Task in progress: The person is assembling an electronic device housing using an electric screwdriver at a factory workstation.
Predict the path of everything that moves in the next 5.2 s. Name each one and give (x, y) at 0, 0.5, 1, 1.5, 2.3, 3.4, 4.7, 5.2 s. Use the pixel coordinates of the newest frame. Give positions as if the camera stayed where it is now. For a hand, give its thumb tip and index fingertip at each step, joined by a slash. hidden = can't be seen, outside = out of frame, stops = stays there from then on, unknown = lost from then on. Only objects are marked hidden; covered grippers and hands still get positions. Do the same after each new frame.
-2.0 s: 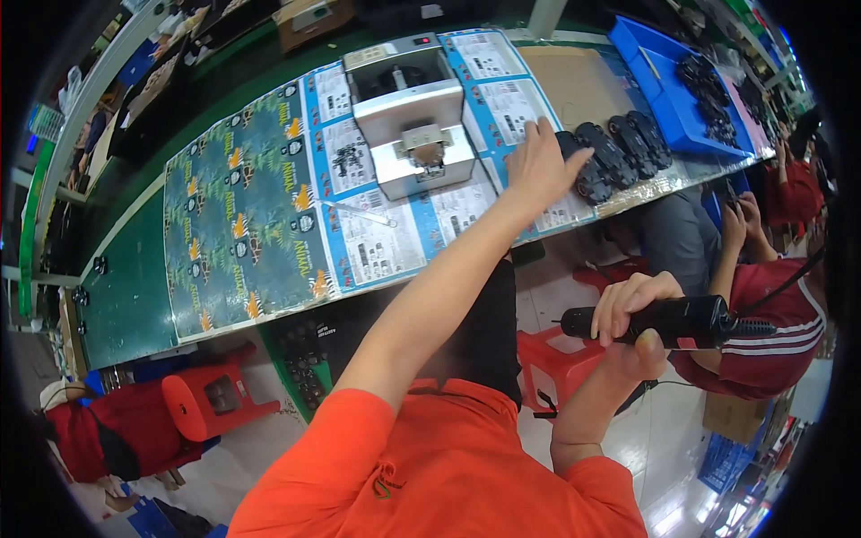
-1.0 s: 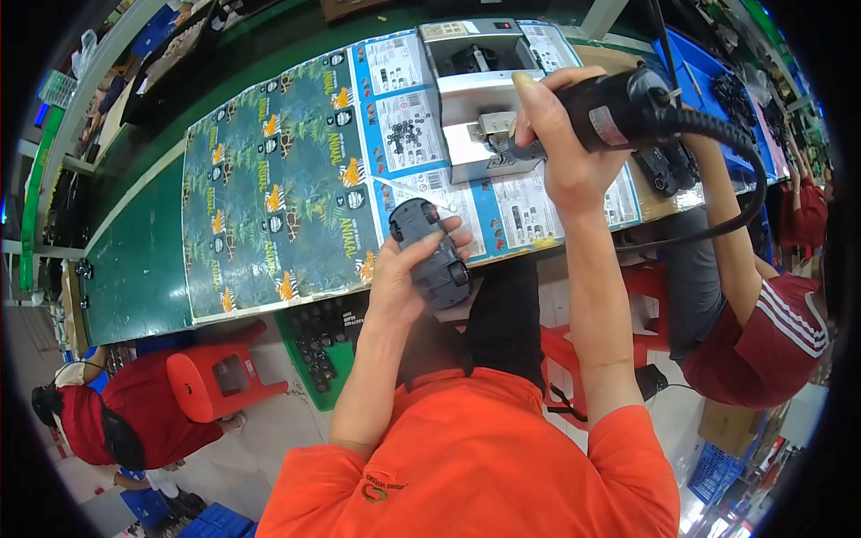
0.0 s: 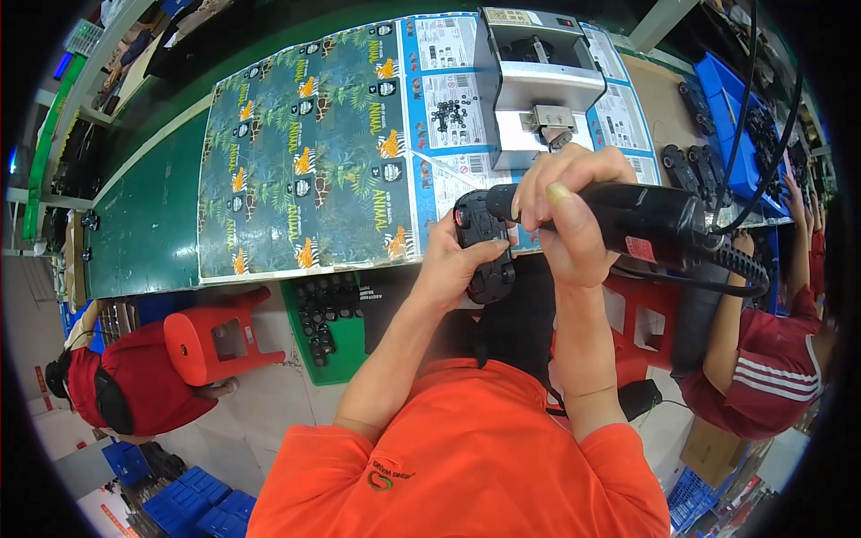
black electric screwdriver: (605, 218) (614, 235) (649, 129) (629, 245) (578, 277) (603, 209) (594, 224) (605, 210)
black toy car: (484, 246) (485, 249) (454, 215) (454, 213) (457, 216) (509, 220) (510, 215) (500, 229)
left hand: (505, 245)/(501, 216) (506, 247)/(503, 218) (467, 215)/(458, 172) (469, 214)/(460, 171) (473, 215)/(468, 182) (531, 223)/(515, 179) (511, 191)/(503, 182) (492, 217)/(518, 213)
right hand: (552, 195)/(563, 191) (576, 222)/(575, 205) (615, 85)/(628, 89) (633, 238)/(619, 214) (509, 298)/(536, 272) (545, 197)/(564, 182) (542, 203)/(566, 187) (551, 196)/(569, 181)

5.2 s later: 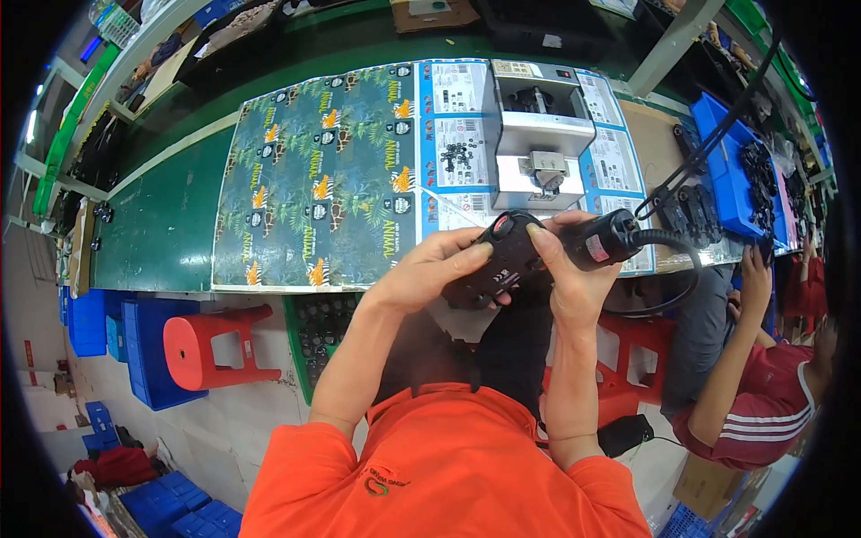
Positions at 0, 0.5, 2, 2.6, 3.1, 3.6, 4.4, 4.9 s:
black electric screwdriver: (589, 245) (605, 259) (720, 328) (625, 160) (663, 180) (578, 132) (637, 204) (665, 248)
black toy car: (495, 260) (322, 211) hidden hidden hidden hidden hidden hidden
black toy car: (670, 215) (670, 215) (585, 232) (453, 245) (456, 246) (452, 246) (496, 297) (500, 297)
left hand: (488, 248)/(513, 247) (329, 233)/(334, 193) (591, 232)/(583, 199) (456, 228)/(461, 218) (469, 244)/(468, 219) (465, 244)/(463, 222) (487, 298)/(521, 262) (487, 296)/(517, 265)
right hand: (541, 232)/(558, 219) (597, 240)/(601, 221) (721, 338)/(718, 304) (579, 126)/(595, 128) (652, 140)/(653, 140) (539, 123)/(552, 130) unknown

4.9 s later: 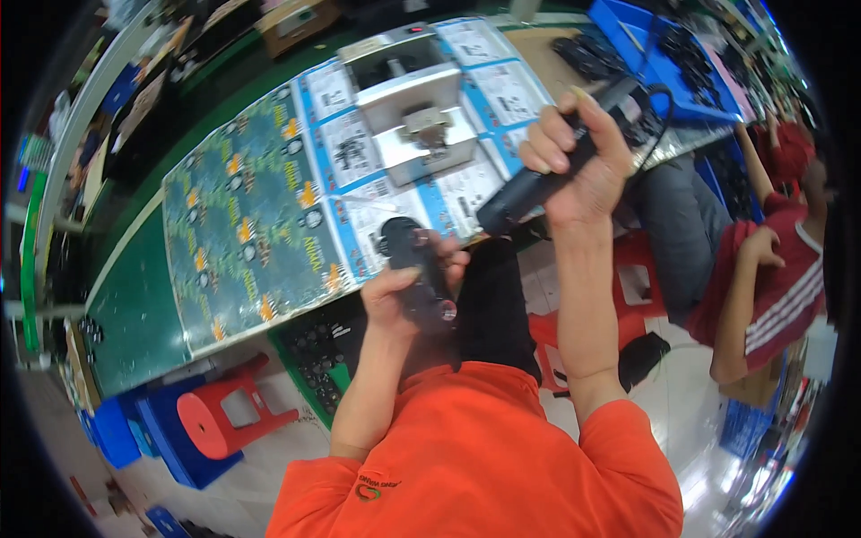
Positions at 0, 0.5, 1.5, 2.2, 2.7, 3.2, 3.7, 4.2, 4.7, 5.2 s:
black electric screwdriver: (562, 155) (580, 152) (467, 88) (505, 88) (470, 108) (429, 158) (423, 171) (505, 128) (462, 79) (446, 225)
black toy car: (418, 274) (393, 272) (306, 391) (373, 246) (377, 245) (377, 248) (378, 252) (354, 238) (359, 238) (363, 233)
left hand: (404, 278)/(425, 236) (375, 263)/(399, 231) (306, 394)/(319, 371) (380, 234)/(376, 211) (385, 234)/(378, 208) (389, 239)/(383, 215) (390, 244)/(385, 212) (348, 230)/(349, 203) (370, 238)/(362, 204) (374, 231)/(362, 203)
right hand: (591, 103)/(568, 105) (610, 100)/(593, 105) (395, 77)/(405, 77) (456, 50)/(465, 51) (421, 82)/(423, 85) (384, 135)/(388, 137) (365, 168)/(381, 168) (514, 83)/(485, 86) (383, 81)/(403, 81) (423, 219)/(423, 209)

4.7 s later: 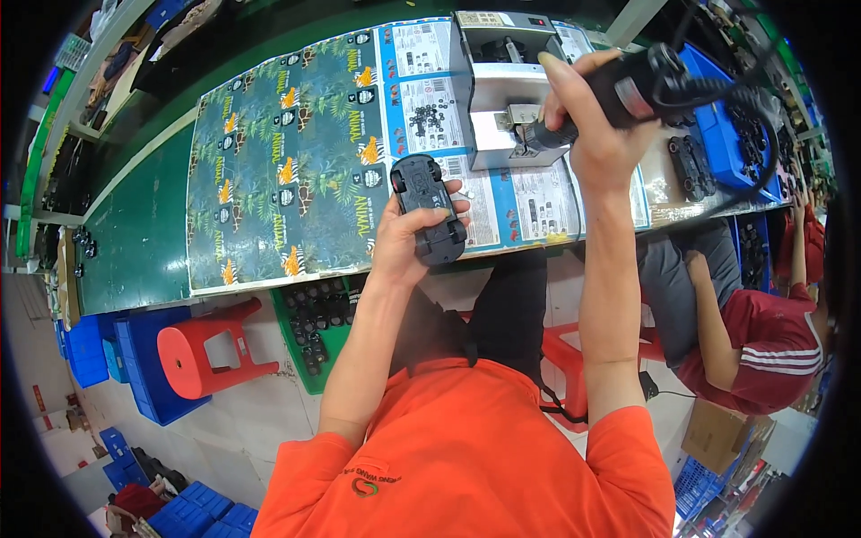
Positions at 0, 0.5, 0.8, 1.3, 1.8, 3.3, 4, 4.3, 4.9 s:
black electric screwdriver: (605, 98) (551, 242) (535, 242) (521, 247) (598, 242) (601, 132) stops
black toy car: (428, 210) (432, 205) (435, 208) (431, 204) (372, 191) (383, 163) (391, 153) stops
left hand: (442, 214)/(439, 175) (446, 208)/(438, 174) (450, 209)/(440, 176) (446, 200)/(438, 174) (399, 237)/(395, 158) (339, 110)/(402, 108) (339, 100)/(405, 106) (336, 103)/(401, 109) (331, 103)/(398, 108)
right hand: (548, 69)/(564, 78) (561, 226)/(557, 214) (519, 231)/(527, 224) (497, 259)/(521, 240) (622, 226)/(615, 215) (437, 215)/(446, 190) (435, 184)/(427, 171) (421, 196)/(424, 171) (540, 203)/(550, 181)

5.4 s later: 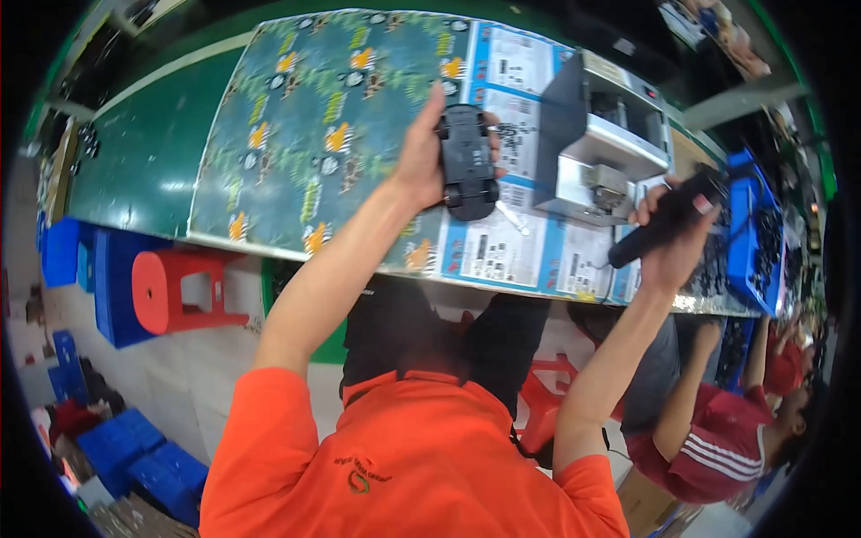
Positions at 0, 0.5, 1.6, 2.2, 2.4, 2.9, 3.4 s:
black electric screwdriver: (669, 218) (667, 229) (611, 158) (603, 166) (605, 164) (629, 182) (729, 184)
black toy car: (467, 161) (464, 165) (477, 176) (475, 184) (474, 185) (483, 186) (474, 183)
left hand: (429, 85)/(493, 122) (435, 90)/(495, 127) (440, 99)/(505, 141) (449, 101)/(507, 149) (453, 102)/(509, 151) (461, 108)/(511, 152) (491, 172)/(506, 150)
right hand: (713, 208)/(666, 175) (747, 279)/(678, 191) (635, 122)/(624, 126) (615, 151)/(599, 137) (623, 142)/(602, 139) (685, 183)/(648, 153) (775, 185)/(757, 181)

